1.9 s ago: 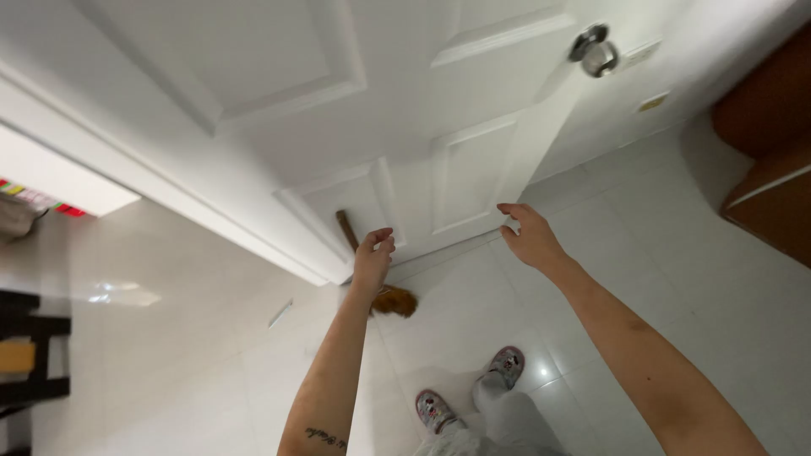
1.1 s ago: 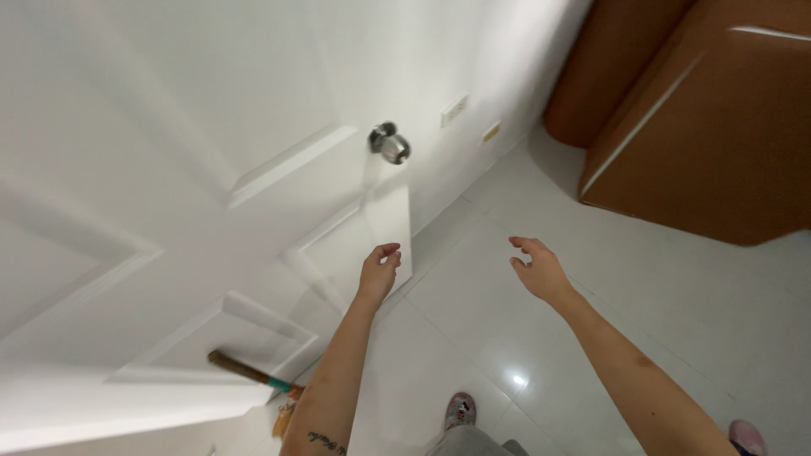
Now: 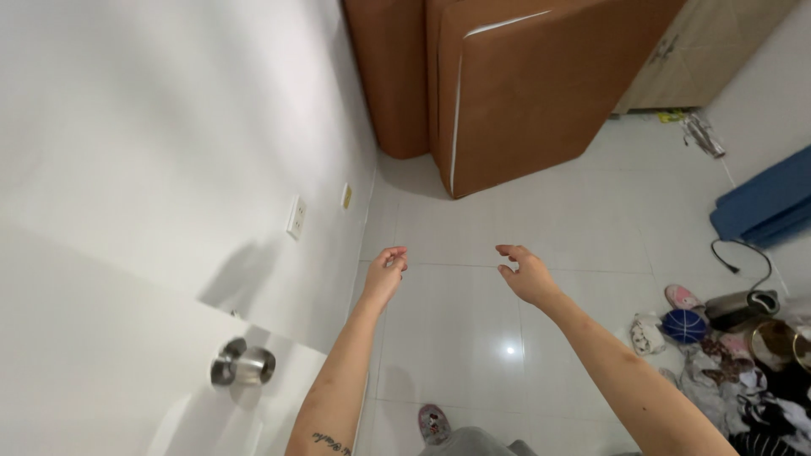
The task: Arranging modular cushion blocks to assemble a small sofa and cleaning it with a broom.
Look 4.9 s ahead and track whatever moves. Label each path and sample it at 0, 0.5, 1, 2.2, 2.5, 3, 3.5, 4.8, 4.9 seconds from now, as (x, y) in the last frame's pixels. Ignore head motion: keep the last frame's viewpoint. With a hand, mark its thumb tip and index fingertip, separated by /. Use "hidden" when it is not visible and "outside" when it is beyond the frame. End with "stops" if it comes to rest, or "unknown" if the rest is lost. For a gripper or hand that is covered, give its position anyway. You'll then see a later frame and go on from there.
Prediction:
folded brown foam sofa cushion: (539, 86) (539, 86) (539, 86) (539, 86) outside outside outside outside outside
left hand: (404, 257)/(406, 250) (421, 248)/(424, 241) (458, 191)/(460, 186) (462, 41)/(461, 37) (455, 17)/(454, 12) (456, 9)/outside outside outside outside
right hand: (501, 267)/(497, 249) (515, 261)/(513, 243) (553, 205)/(551, 191) (516, 53)/(524, 50) (482, 17)/(487, 10) (455, 9)/outside outside outside outside

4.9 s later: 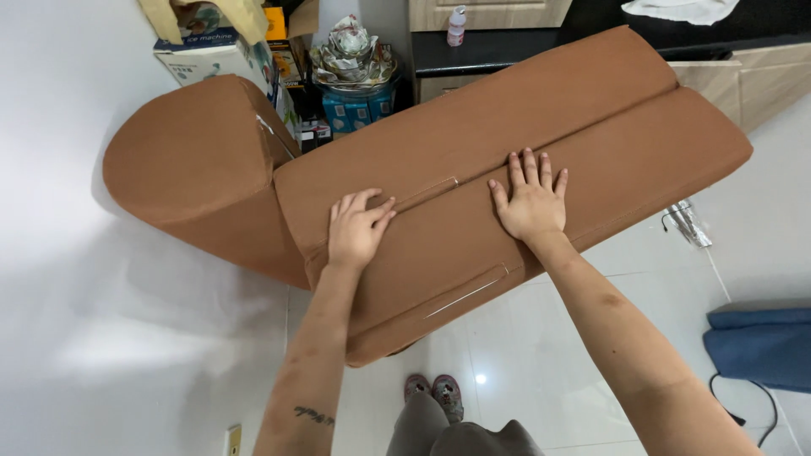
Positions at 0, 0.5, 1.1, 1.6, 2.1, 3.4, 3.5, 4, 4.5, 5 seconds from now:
folded brown foam sofa cushion: (494, 184) (485, 176) (482, 177) (496, 181) (521, 179) (583, 195) (580, 195) (576, 195) (561, 208) (558, 217)
left hand: (391, 213)/(393, 202) (399, 199)/(397, 198) (409, 191)/(400, 192) (423, 183)/(411, 191) (422, 170)/(412, 174) (691, 179)/(669, 184) (724, 182)/(694, 188) (673, 155)/(634, 144) (650, 164)/(629, 171) (643, 179)/(628, 187)
right hand: (493, 183)/(515, 151) (484, 179)/(507, 148) (500, 179)/(511, 158) (443, 211)/(453, 178) (477, 211)/(475, 177) (751, 157)/(777, 125) (751, 158)/(776, 125) (751, 163)/(793, 128) (768, 154)/(797, 146) (779, 167)/(810, 156)

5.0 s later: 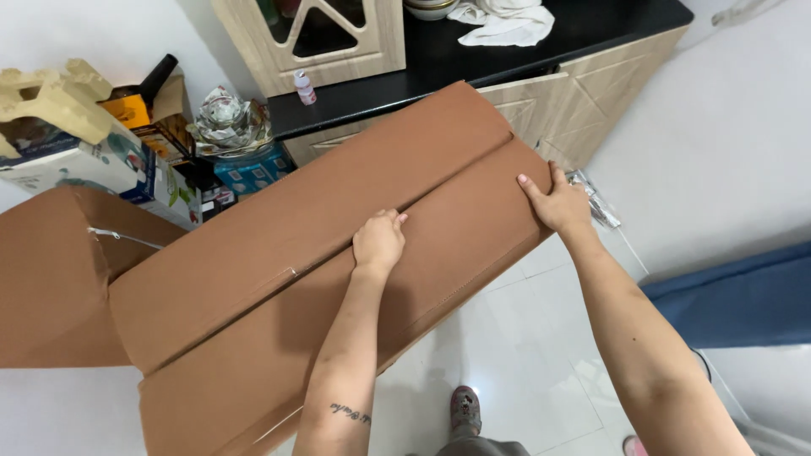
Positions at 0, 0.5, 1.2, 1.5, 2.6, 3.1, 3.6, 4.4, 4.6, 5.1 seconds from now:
folded brown foam sofa cushion: (336, 266) (324, 305) (318, 347) (315, 329) (290, 330) (265, 334) (210, 360) (241, 368) (257, 367) (287, 365)
left hand: (402, 214)/(398, 222) (401, 258)/(394, 264) (356, 310)/(349, 315) (289, 316)/(283, 311) (62, 364)/(30, 354) (72, 353)/(33, 339) (33, 366)/(38, 357) (59, 370)/(65, 369) (63, 397)/(68, 389) (79, 404)/(85, 399)
right hand: (519, 179)/(555, 160) (540, 235)/(579, 229) (538, 308)/(598, 297) (452, 299)/(508, 271) (189, 330)/(169, 299) (125, 337)/(104, 313) (50, 353)/(34, 323) (67, 369)/(50, 360) (70, 378)/(52, 375) (91, 381)/(70, 378)

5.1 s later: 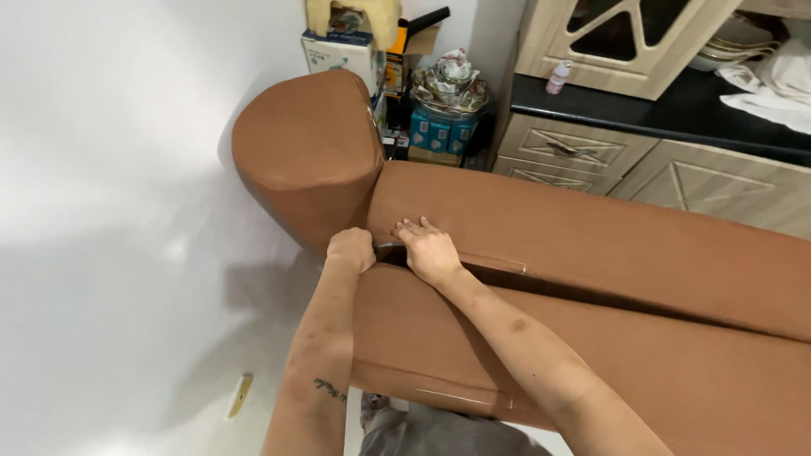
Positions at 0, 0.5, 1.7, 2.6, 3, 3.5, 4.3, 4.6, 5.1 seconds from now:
folded brown foam sofa cushion: (570, 310) (574, 298) (512, 286) (465, 294) (489, 319) (517, 325) (558, 315) (582, 315) (655, 345)
rounded brown bolster cushion: (308, 152) (308, 152) (308, 152) (300, 185) (319, 181) (382, 158) (424, 148) (414, 139) (409, 152)
left hand: (366, 252)/(363, 252) (364, 266)/(362, 266) (320, 231)/(316, 229) (268, 192)/(223, 191) (281, 190)/(240, 182) (326, 180)/(299, 175) (385, 200)/(363, 159) (390, 190)/(389, 163) (516, 217)/(491, 189)
right hand: (414, 240)/(399, 231) (410, 248)/(398, 241) (353, 224)/(366, 183) (335, 198)/(364, 196) (346, 211)/(376, 223) (365, 216)/(386, 226) (406, 224)/(409, 207) (431, 234)/(440, 202) (538, 244)/(553, 212)

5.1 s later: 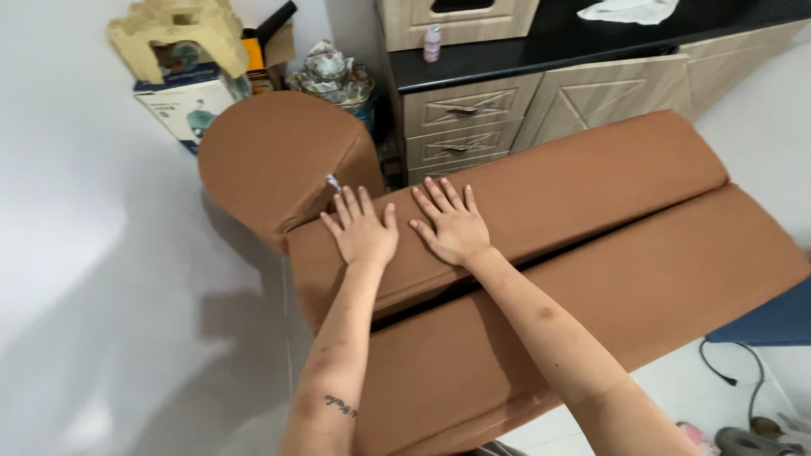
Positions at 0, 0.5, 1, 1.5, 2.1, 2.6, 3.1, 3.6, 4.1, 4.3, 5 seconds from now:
folded brown foam sofa cushion: (539, 272) (547, 278) (559, 267) (563, 263) (593, 260) (610, 254) (625, 246) (663, 225) (686, 212) (684, 213) (665, 201)
left hand: (386, 205)/(356, 187) (499, 202)/(477, 173) (535, 216)/(521, 180) (545, 206)/(528, 169) (658, 178)/(627, 146) (682, 167)/(649, 136) (698, 156)/(654, 130) (699, 136)/(662, 118) (712, 138)/(676, 124) (712, 138)/(675, 125) (685, 132)/(656, 117)
right hand: (412, 224)/(416, 188) (508, 204)/(504, 173) (537, 201)/(543, 166) (548, 191)/(565, 157) (677, 185)/(673, 155) (711, 177)/(704, 145) (719, 165)/(709, 135) (747, 149)/(725, 118) (748, 140)/(721, 111) (744, 136)/(714, 109) (682, 117)/(656, 107)

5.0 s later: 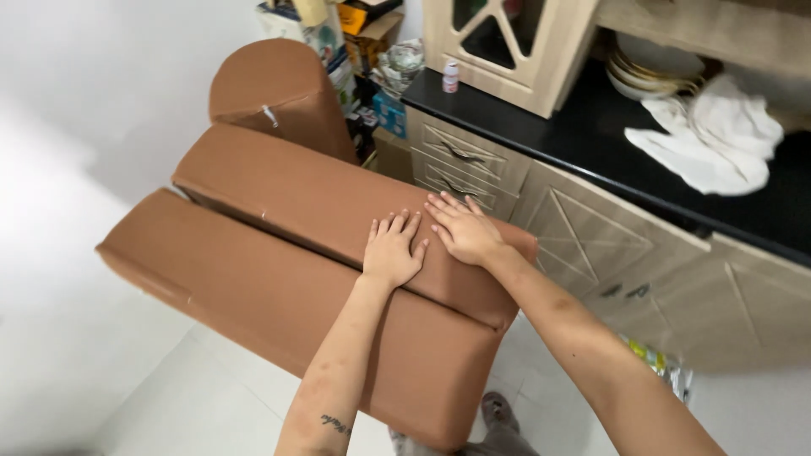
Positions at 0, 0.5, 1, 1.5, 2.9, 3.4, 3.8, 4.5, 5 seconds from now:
folded brown foam sofa cushion: (329, 266) (350, 267) (323, 269) (298, 270) (239, 296) (253, 284) (256, 264) (249, 262) (220, 279)
left hand: (425, 242)/(415, 211) (394, 224)/(355, 211) (311, 246)/(260, 245) (296, 244)/(255, 239) (209, 290)/(167, 283) (233, 256)/(190, 257) (241, 226)/(186, 241) (224, 224)/(179, 240) (202, 237)/(148, 255)
right hand: (436, 229)/(427, 205) (412, 226)/(401, 202) (346, 219)/(349, 183) (323, 215)/(321, 186) (234, 251)/(233, 213) (253, 243)/(247, 207) (273, 228)/(256, 197) (261, 208)/(262, 165) (232, 213)/(232, 170)

